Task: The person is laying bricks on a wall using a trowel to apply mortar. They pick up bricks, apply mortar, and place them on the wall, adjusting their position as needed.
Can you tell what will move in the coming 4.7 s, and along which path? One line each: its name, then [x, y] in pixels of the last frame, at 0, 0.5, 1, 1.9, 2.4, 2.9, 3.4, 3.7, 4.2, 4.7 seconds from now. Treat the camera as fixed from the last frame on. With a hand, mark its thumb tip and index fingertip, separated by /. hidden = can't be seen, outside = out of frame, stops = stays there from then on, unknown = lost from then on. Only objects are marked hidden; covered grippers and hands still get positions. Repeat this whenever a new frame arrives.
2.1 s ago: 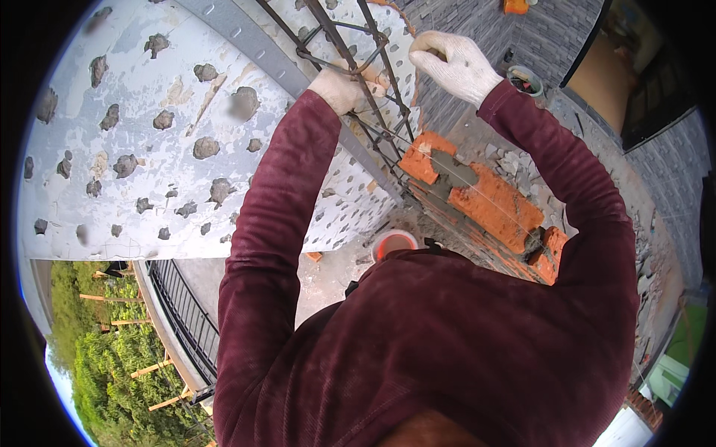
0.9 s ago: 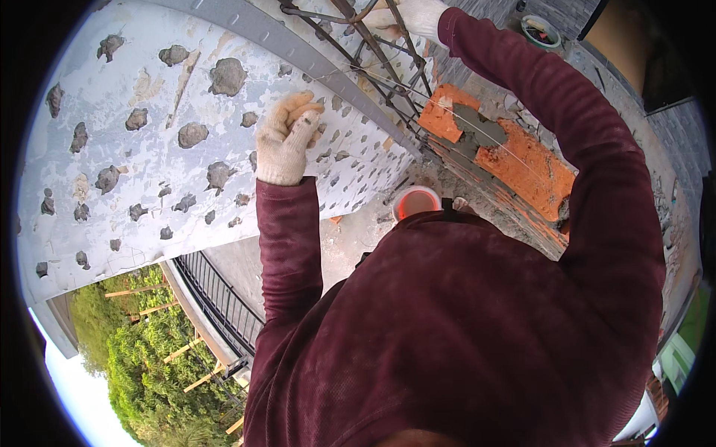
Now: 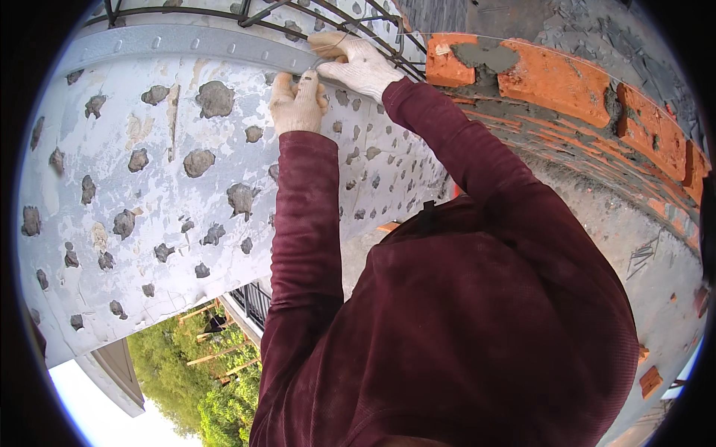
left hand: [314, 71]/[305, 69] [316, 71]/[309, 71] [323, 95]/[302, 82] [440, 214]/[435, 215] [510, 201]/[504, 198] [612, 228]/[608, 220] [675, 269]/[673, 260] [686, 283]/[686, 276] [689, 319]/[687, 312] unknown
right hand: [322, 68]/[311, 40] [317, 66]/[299, 50] [337, 73]/[327, 50] [521, 290]/[521, 290] [551, 309]/[552, 307] [592, 328]/[589, 326] [615, 351]/[611, 347] [613, 348]/[611, 345] [657, 391]/[659, 387] unknown

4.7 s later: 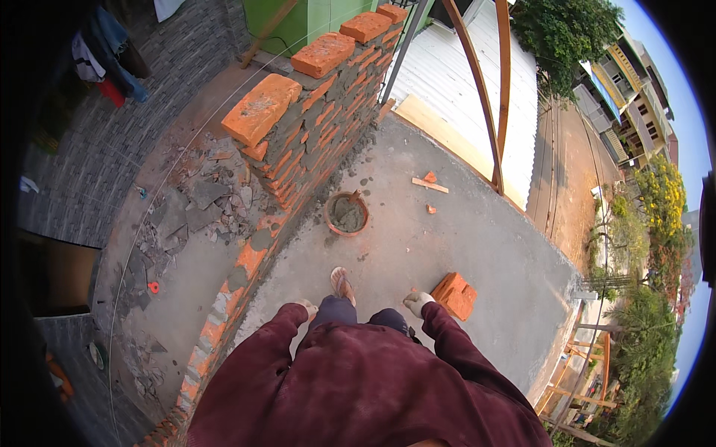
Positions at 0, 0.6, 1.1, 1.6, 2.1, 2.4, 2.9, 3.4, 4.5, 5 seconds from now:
steel trowel with wooden handle: [351, 205] [351, 205] [350, 208] [356, 202] [351, 217] [353, 214] [371, 195] [356, 72] [338, 51] [327, 54]
left hand: [319, 306]/[311, 306] [379, 271]/[363, 278] [438, 241]/[424, 253] [438, 247]/[429, 254] [442, 250]/[433, 256] [442, 251]/[433, 256] [430, 251]/[420, 258] [385, 271]/[378, 279] [358, 257]/[352, 262] [344, 255]/[342, 257]
right hand: [405, 302]/[405, 300] [388, 194]/[388, 191] [360, 202]/[354, 195] [367, 202]/[365, 198] [369, 226]/[367, 222] [376, 221]/[373, 218] [399, 191]/[395, 188] [394, 70]/[385, 69] [357, 43]/[361, 59] [353, 47]/[359, 57]

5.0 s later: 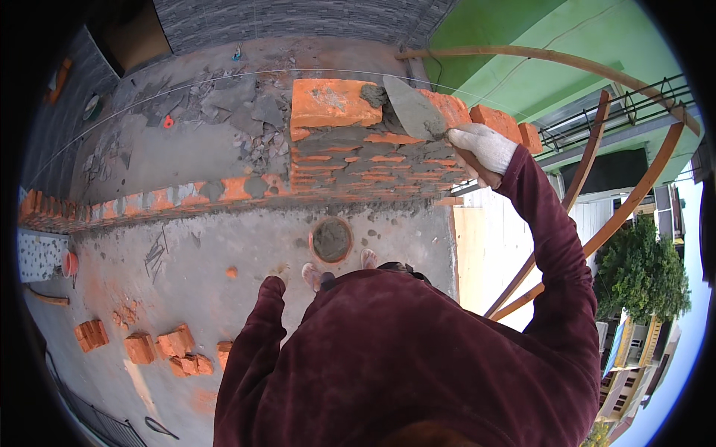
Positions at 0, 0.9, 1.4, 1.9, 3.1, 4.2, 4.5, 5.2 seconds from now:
steel trowel with wooden handle: [422, 117] [409, 131] [349, 151] [376, 226] [339, 246] [359, 238] [449, 208] [487, 117]
left hand: [291, 265]/[289, 263] [293, 269]/[289, 268] [318, 328]/[311, 327] [382, 330]/[364, 326] [373, 332]/[363, 325] [360, 332]/[352, 325] [346, 319]/[338, 313] [355, 308]/[342, 308]
right hand: [452, 134]/[448, 148] [427, 160]/[420, 168] [345, 185]/[344, 180] [394, 236]/[395, 230] [349, 254]/[351, 251] [384, 254]/[383, 250] [485, 235]/[477, 228] [511, 138]/[509, 127]

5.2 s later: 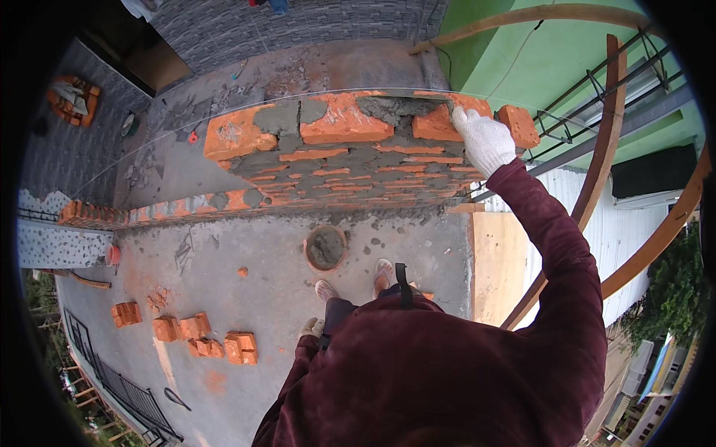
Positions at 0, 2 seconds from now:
steel trowel with wooden handle: [431, 107] [485, 136]
left hand: [323, 320]/[315, 319] [294, 276]/[293, 275]
right hand: [472, 131]/[465, 115] [524, 188]/[530, 174]

